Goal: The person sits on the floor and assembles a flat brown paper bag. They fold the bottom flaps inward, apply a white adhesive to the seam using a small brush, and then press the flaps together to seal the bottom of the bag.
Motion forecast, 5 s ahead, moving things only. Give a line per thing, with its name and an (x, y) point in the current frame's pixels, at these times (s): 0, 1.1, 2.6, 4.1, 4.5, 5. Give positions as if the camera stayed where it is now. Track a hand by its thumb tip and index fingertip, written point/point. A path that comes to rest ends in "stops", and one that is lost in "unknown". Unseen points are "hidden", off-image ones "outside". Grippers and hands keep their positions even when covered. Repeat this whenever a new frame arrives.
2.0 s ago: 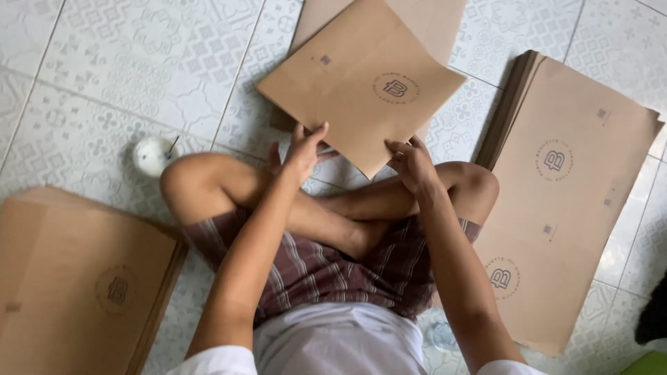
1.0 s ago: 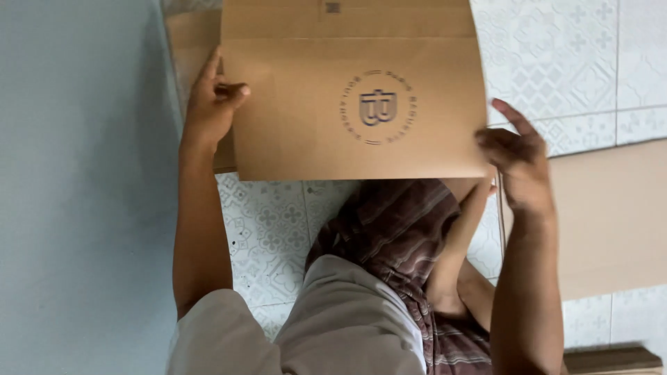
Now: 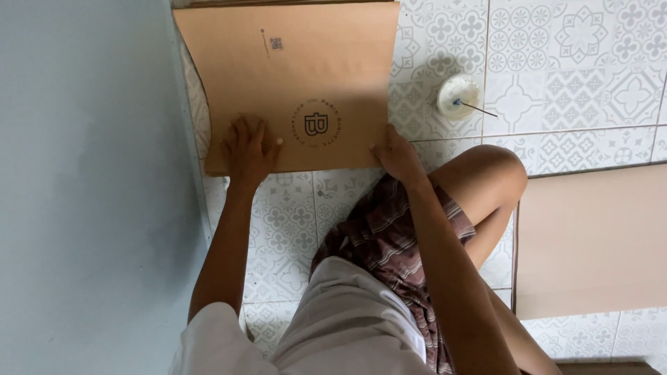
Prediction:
creased brown paper bag sheet: (610, 240) (610, 240) (589, 227) (589, 265) (504, 264) (470, 243)
left hand: (283, 138)/(265, 121) (523, 185)/(545, 180) (538, 181)/(543, 177) (554, 243)/(555, 233) (436, 259)/(428, 244) (549, 202)/(556, 178)
right hand: (369, 143)/(387, 125) (517, 213)/(515, 195) (566, 318)/(578, 324) outside outside (586, 326)/(589, 330)

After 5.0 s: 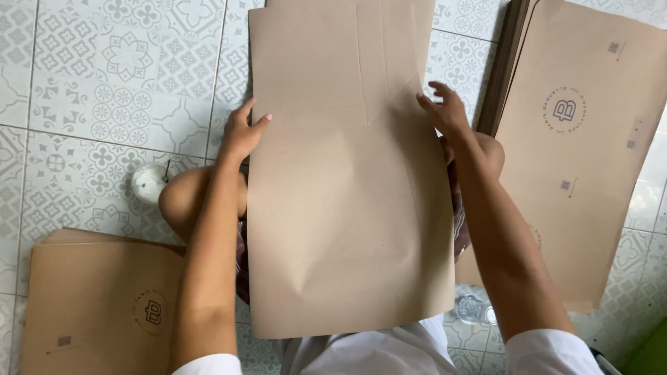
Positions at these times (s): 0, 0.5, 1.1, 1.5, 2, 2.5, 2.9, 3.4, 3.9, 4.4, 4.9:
creased brown paper bag sheet: (347, 156) (345, 137) (345, 132) (348, 135) (349, 177) (341, 195) (348, 203) (348, 206) (342, 207) (343, 200) (347, 200)
left hand: (270, 115)/(254, 99) (261, 105)/(249, 87) (265, 120)/(251, 93) (277, 120)/(262, 91) (257, 127)/(262, 121) (247, 102)/(254, 94) (272, 134)/(272, 120) (267, 140)/(274, 123) (269, 128)/(266, 110) (257, 127)/(246, 99) (268, 131)/(252, 96)
right hand: (416, 94)/(432, 82) (408, 95)/(413, 86) (412, 105)/(420, 79) (427, 103)/(434, 89) (435, 115)/(423, 109) (461, 112)/(452, 119) (396, 150)/(390, 112) (391, 146)/(391, 121) (391, 148)/(399, 110) (434, 139)/(451, 90) (379, 143)/(364, 90)

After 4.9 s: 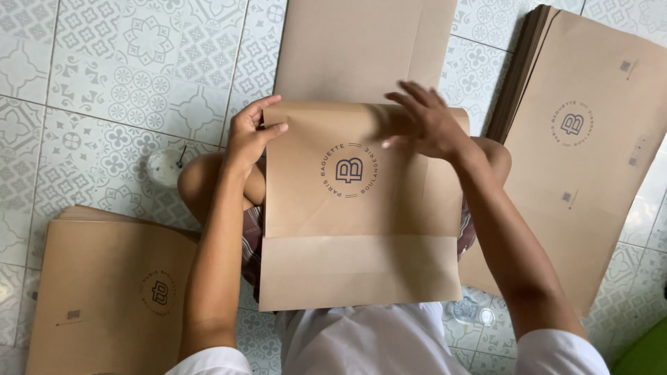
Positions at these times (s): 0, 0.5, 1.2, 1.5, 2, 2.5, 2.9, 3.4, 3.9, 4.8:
creased brown paper bag sheet: (363, 200) (359, 196) (361, 198) (363, 203) (366, 198) (364, 197) (360, 194) (361, 191) (364, 128) (358, 71)
left hand: (287, 128)/(275, 92) (279, 112)/(270, 93) (298, 97)/(298, 93) (310, 100)/(311, 96) (299, 87)/(297, 85) (289, 82)/(280, 79) (253, 78)/(249, 73) (265, 89)/(261, 95) (276, 103)/(263, 89) (267, 121)/(289, 99)
right hand: (395, 146)/(384, 95) (371, 133)/(365, 107) (387, 124)/(390, 113) (316, 106)/(322, 101) (414, 97)/(413, 96) (472, 103)/(477, 99) (491, 86)/(490, 87) (442, 111)/(444, 102) (456, 105)/(459, 93) (453, 121)/(440, 100)

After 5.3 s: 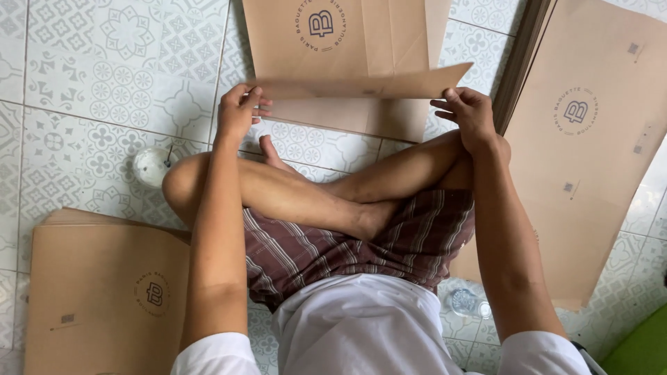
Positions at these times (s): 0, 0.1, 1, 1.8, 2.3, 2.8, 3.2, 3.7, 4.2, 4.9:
left hand: (259, 90)/(263, 93) (259, 89)/(262, 93) (267, 92)/(268, 104) (264, 97)/(256, 93) (260, 100)/(253, 89) (260, 102)/(251, 86) (261, 102)/(251, 85) (261, 103)/(250, 86) (262, 104)/(249, 88) (275, 107)/(264, 89)
right hand: (446, 88)/(442, 96) (446, 85)/(441, 98) (450, 76)/(445, 87) (444, 73)/(448, 82) (261, 112)/(257, 115) (275, 106)/(282, 115) (306, 102)/(311, 108) (353, 97)/(355, 99) (391, 90)/(393, 96) (425, 99)/(427, 102)

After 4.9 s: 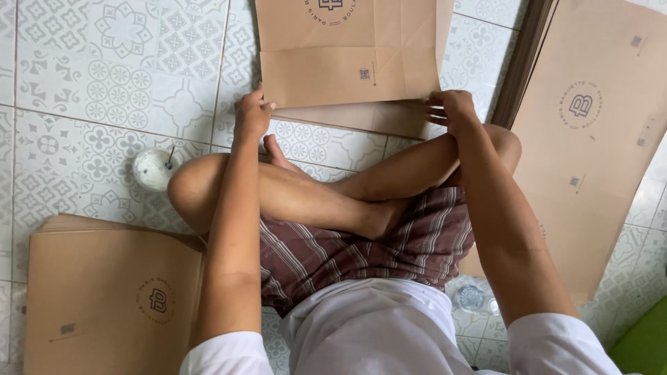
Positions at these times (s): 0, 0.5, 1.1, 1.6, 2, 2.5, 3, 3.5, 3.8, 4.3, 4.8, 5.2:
creased brown paper bag sheet: (347, 40) (344, 39) (347, 38) (350, 32) (355, 39) (360, 48) (356, 50) (354, 46) stops
left hand: (278, 103)/(267, 86) (268, 100)/(258, 86) (269, 101)/(260, 86) (259, 83)/(266, 94) (291, 109)/(286, 107) (317, 150)/(303, 108) (315, 154)/(309, 130) (312, 144)/(318, 140) (329, 159)/(330, 145) (200, 152)/(196, 136) (160, 189)/(149, 187) (153, 179)/(147, 175)
right hand: (432, 93)/(433, 96) (379, 127)/(378, 92) (424, 89)/(436, 83) (474, 68)/(442, 83) (470, 72)/(465, 75) (429, 106)/(469, 77) (404, 132)/(422, 98) (390, 133)/(387, 112) (396, 136)/(386, 115) (355, 114)/(354, 102) (159, 161)/(159, 146) (175, 147)/(181, 155)

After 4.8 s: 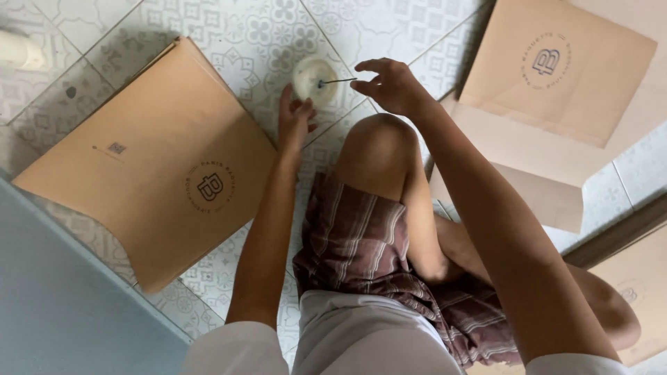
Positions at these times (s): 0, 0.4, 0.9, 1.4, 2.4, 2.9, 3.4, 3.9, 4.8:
plastic cup of white glue: (316, 80) (338, 78) (438, 73) (538, 188) (563, 201) (561, 210) (557, 207) (547, 198) (530, 168)
small thin glue brush: (337, 81) (347, 82) (456, 90) (556, 185) (563, 216) (571, 213) (546, 218) (558, 217) (555, 207)
left hand: (308, 99)/(289, 85) (325, 91)/(316, 81) (412, 97)/(406, 55) (527, 214)/(518, 161) (545, 224)/(546, 174) (540, 220)/(548, 176) (537, 217)/(543, 171) (519, 220)/(525, 174) (510, 200)/(505, 145)
right hand: (352, 85)/(355, 70) (361, 80)/(359, 91) (487, 103)/(483, 100) (581, 210)/(581, 208) (588, 249)/(593, 243) (594, 248)/(598, 241) (570, 252)/(574, 245) (584, 247)/(588, 241) (580, 233)/(565, 228)

